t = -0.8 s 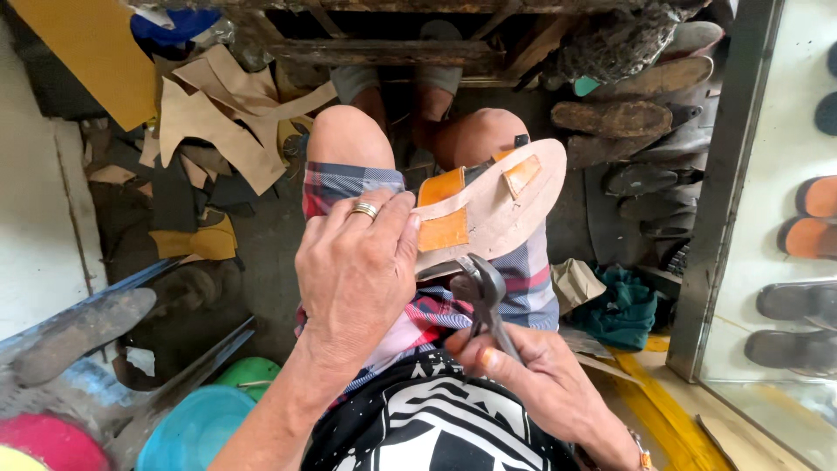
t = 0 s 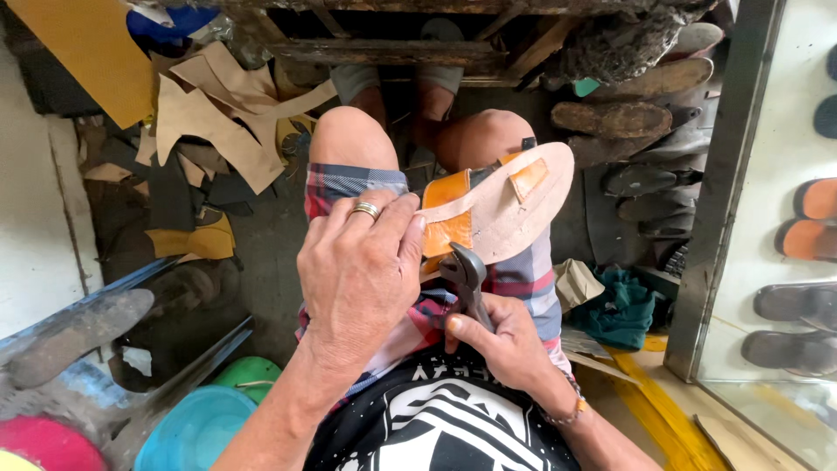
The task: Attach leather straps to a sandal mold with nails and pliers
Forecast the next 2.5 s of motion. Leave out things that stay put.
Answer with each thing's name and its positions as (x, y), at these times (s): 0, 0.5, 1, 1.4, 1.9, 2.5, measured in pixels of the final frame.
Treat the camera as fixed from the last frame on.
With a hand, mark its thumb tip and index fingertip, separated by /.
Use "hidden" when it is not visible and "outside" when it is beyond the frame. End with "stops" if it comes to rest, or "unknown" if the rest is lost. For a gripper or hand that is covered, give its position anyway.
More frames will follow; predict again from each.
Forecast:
sandal with orange leather straps on a mold: (464, 217) (461, 205) (473, 230) (456, 234) (460, 232) (454, 150)
dark metal pliers: (471, 285) (467, 277) (464, 297) (459, 313) (458, 324) (594, 266)
left hand: (417, 217)/(413, 199) (419, 203)/(416, 186) (427, 242)/(427, 224) (473, 262)/(428, 193) (477, 264)/(457, 184) (436, 164)/(426, 128)
right hand: (446, 321)/(453, 341) (438, 296)/(456, 304) (443, 329)/(474, 344) (438, 336)/(469, 351) (433, 335)/(460, 352) (549, 296)/(532, 299)

